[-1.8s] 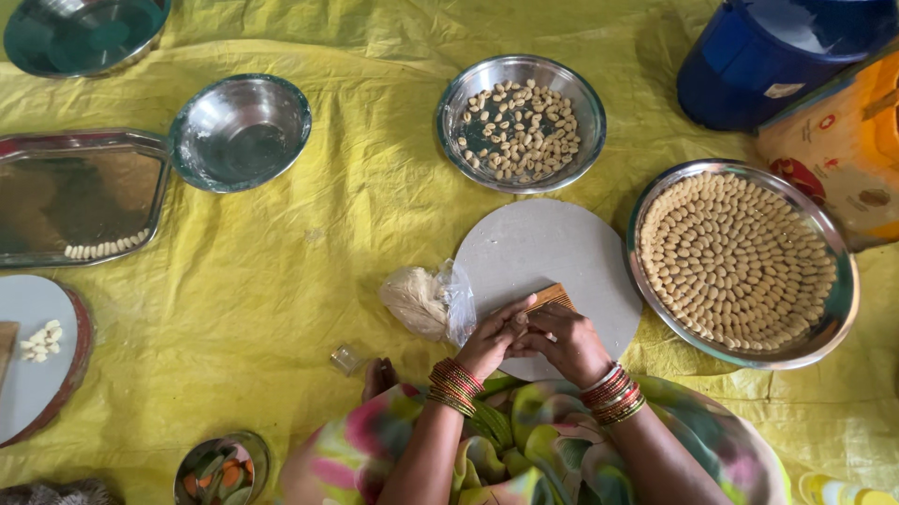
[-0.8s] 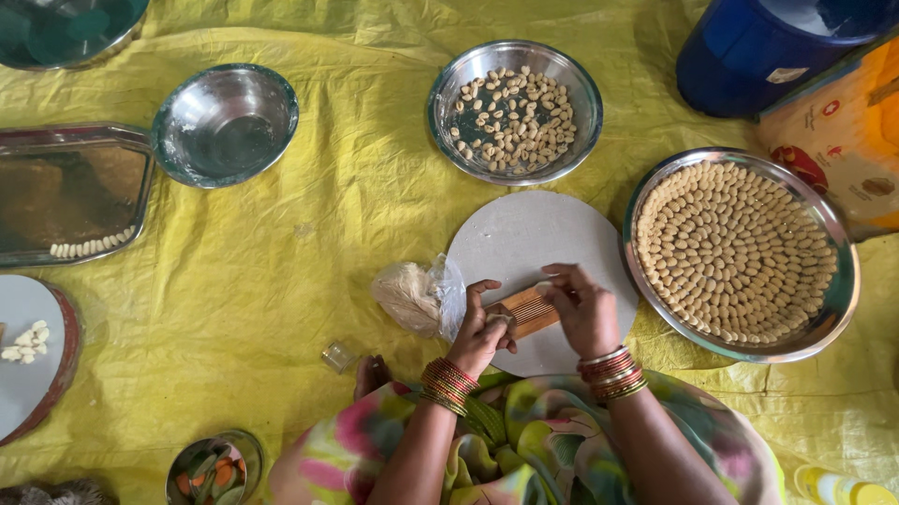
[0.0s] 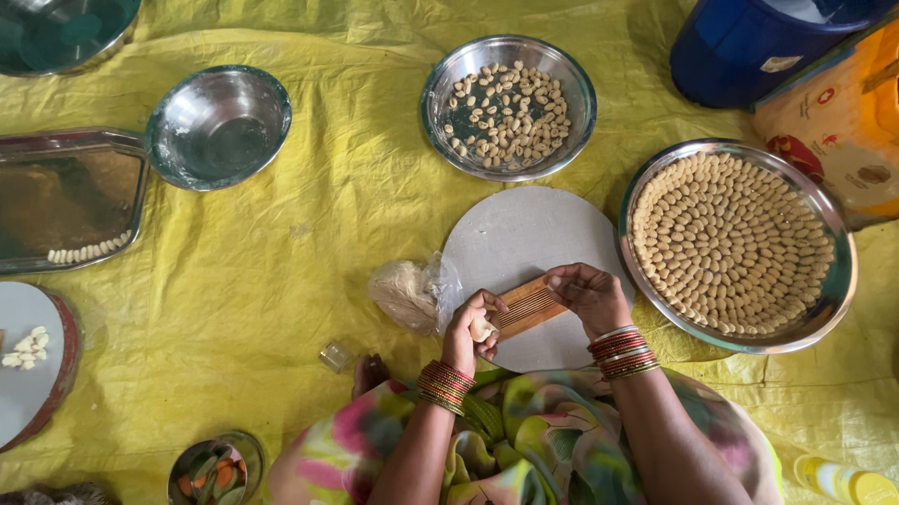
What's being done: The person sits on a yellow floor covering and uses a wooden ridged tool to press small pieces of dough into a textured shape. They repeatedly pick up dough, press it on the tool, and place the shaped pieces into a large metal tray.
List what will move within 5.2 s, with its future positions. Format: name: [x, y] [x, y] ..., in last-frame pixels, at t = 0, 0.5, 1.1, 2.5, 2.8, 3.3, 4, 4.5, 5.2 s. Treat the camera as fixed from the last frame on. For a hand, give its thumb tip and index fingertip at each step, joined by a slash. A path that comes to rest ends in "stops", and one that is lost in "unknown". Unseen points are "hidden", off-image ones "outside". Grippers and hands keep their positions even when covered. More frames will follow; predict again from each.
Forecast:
lump of dough: [482, 328] [504, 320] [488, 319] hidden hidden hidden hidden hidden [485, 322]
small dough piece: hidden hidden hidden hidden [510, 314] [522, 308] [532, 304] [532, 307] hidden
left hand: [481, 309]/[500, 311] [505, 317]/[513, 298] [485, 308]/[501, 301] [475, 330]/[475, 322] [477, 331]/[476, 321] [477, 332]/[476, 319] [478, 333]/[475, 320] [476, 331]/[475, 320] [505, 331]/[485, 317]
right hand: [556, 279]/[551, 275] [544, 286]/[541, 283] [542, 288]/[538, 290] [500, 321]/[505, 310] [508, 316]/[515, 303] [525, 309]/[528, 300] [543, 298]/[548, 295] [529, 308]/[535, 293] [534, 312]/[528, 300]

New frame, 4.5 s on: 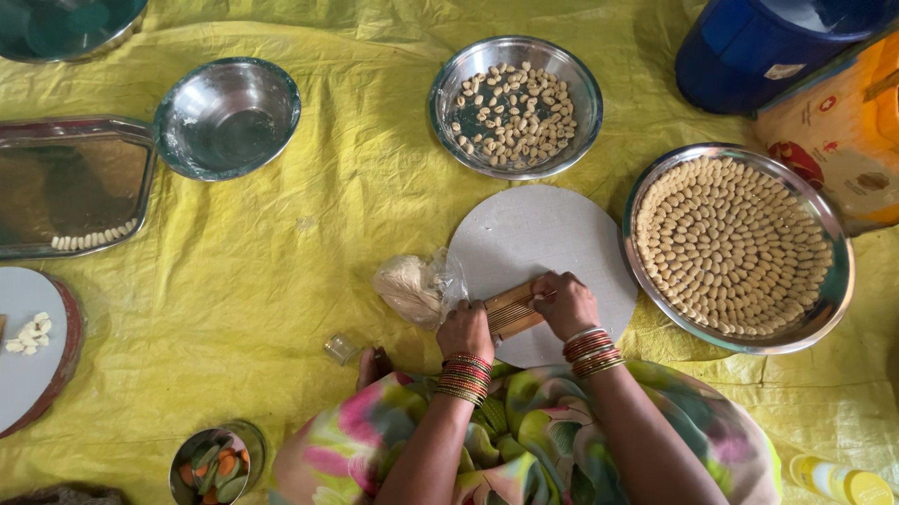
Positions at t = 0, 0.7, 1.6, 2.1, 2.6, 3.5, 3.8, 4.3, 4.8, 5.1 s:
lump of dough: hidden [487, 317] [497, 314] [504, 312] [510, 306] hidden hidden hidden hidden hidden
left hand: [478, 326]/[477, 315] [507, 326]/[487, 312] [489, 294]/[499, 291] [502, 294]/[506, 278] [508, 302]/[508, 283] [518, 329]/[489, 306] [482, 333]/[477, 310] stops
right hand: [531, 304]/[537, 289] [536, 307]/[530, 296] [512, 315]/[500, 300] [514, 301]/[509, 285] [522, 289]/[517, 279] [554, 268]/[555, 264] [562, 261]/[556, 262] [564, 263]/[560, 262] [550, 284]/[549, 278] [532, 297]/[535, 290]

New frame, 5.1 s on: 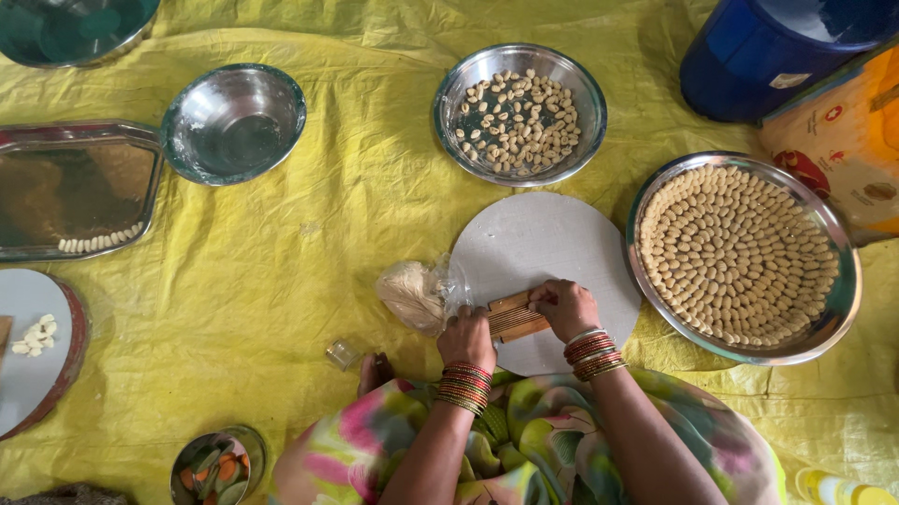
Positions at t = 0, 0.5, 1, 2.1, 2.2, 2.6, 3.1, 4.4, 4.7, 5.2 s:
small dough piece: [550, 291] [543, 302] [553, 299] [572, 290] [575, 290] [566, 290] hidden hidden hidden hidden
left hand: [479, 336]/[480, 322] [484, 347]/[477, 323] [483, 345]/[477, 321] [485, 343]/[476, 319] [484, 344]/[474, 319] [484, 343]/[476, 319] [481, 340]/[475, 318] [506, 320]/[491, 303] [505, 331]/[520, 310] [505, 339]/[508, 303]
right hand: [533, 305]/[536, 297] [542, 301]/[550, 292] [553, 298]/[563, 291] [577, 290]/[572, 290] [579, 292]/[573, 292] [570, 290]/[574, 298] [567, 283]/[566, 280] [524, 359]/[520, 324] [519, 353]/[509, 324] [521, 350]/[513, 336]

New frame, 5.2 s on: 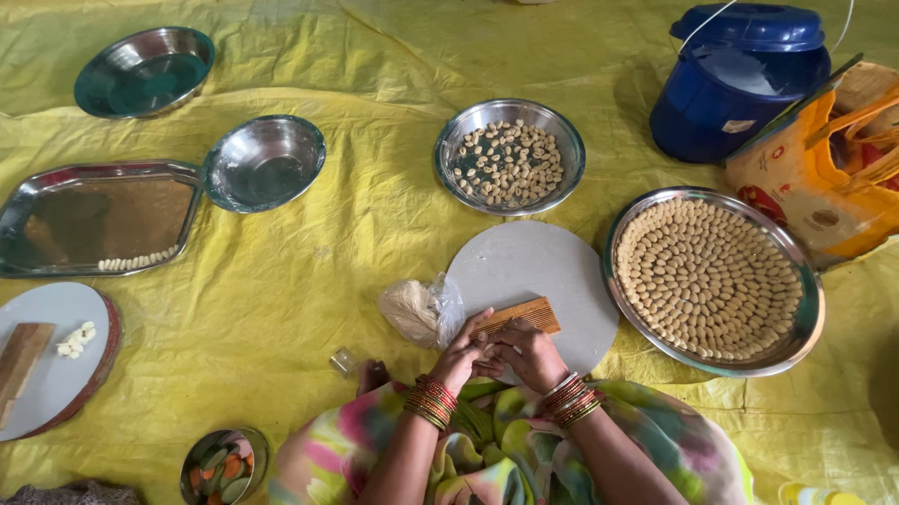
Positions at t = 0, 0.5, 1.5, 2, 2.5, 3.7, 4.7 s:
small dough piece: hidden hidden [550, 296] hidden hidden [496, 326] [512, 321]
left hand: [487, 342]/[491, 311] [486, 323]/[478, 302] [480, 350]/[465, 316] [483, 350]/[471, 325] [477, 342]/[473, 326] stops
right hand: [499, 350]/[492, 337] [506, 319]/[501, 313] [556, 292]/[554, 292] [520, 318]/[519, 314] [488, 329]/[486, 316] [498, 324]/[502, 316] [526, 313]/[526, 309]

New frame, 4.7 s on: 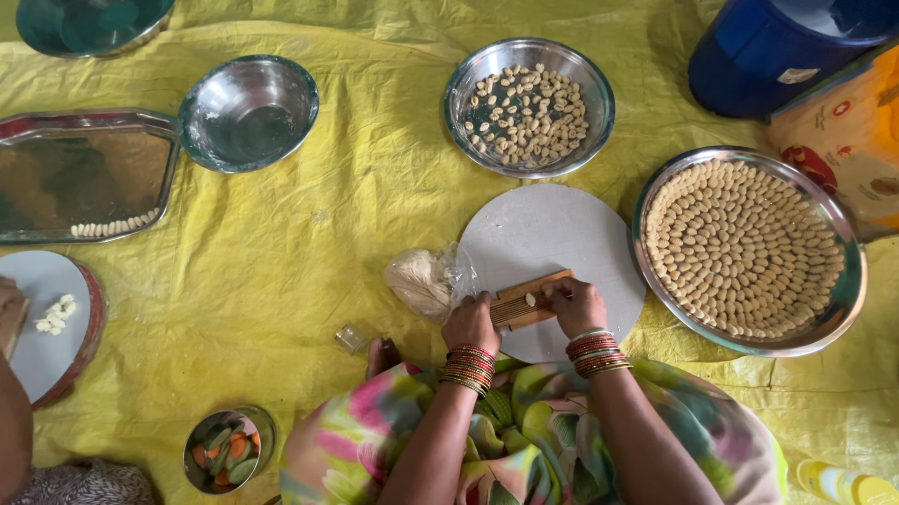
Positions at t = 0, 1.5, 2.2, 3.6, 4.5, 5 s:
left hand: [491, 329]/[486, 304] [499, 297]/[502, 278] [512, 297]/[505, 272] [486, 291]/[495, 302] [478, 320]/[481, 306] [481, 317]/[482, 309]
right hand: [547, 290]/[546, 286] [511, 318]/[500, 292] [523, 310]/[514, 296] [552, 274]/[550, 271] [559, 269]/[548, 268] [511, 304]/[511, 292]

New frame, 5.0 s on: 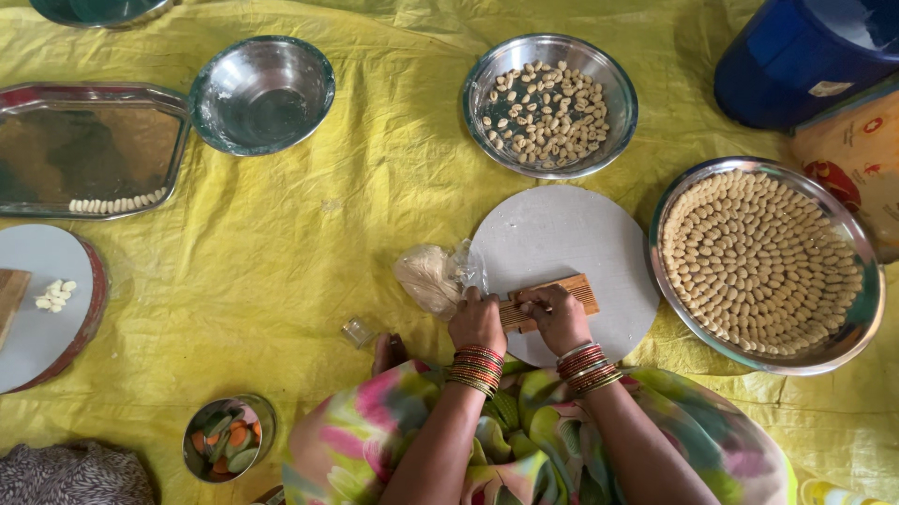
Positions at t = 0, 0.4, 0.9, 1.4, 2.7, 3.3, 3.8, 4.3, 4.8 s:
small dough piece: [527, 307] [524, 309] [520, 311] [536, 306] [548, 304] hidden hidden hidden hidden
left hand: [491, 317]/[492, 309] [493, 317]/[493, 310] [492, 325]/[492, 309] [492, 326]/[492, 309] [492, 321]/[494, 307] [488, 320]/[492, 304] [493, 289]/[487, 263] [505, 291]/[488, 253] [519, 305]/[510, 262]
right hand: [523, 306]/[523, 293] [511, 315]/[514, 300] [522, 309]/[529, 301] [537, 305]/[544, 299] [557, 297]/[553, 288] [552, 300]/[550, 292] [524, 369]/[518, 363] [516, 310]/[507, 275] [529, 311]/[521, 297]

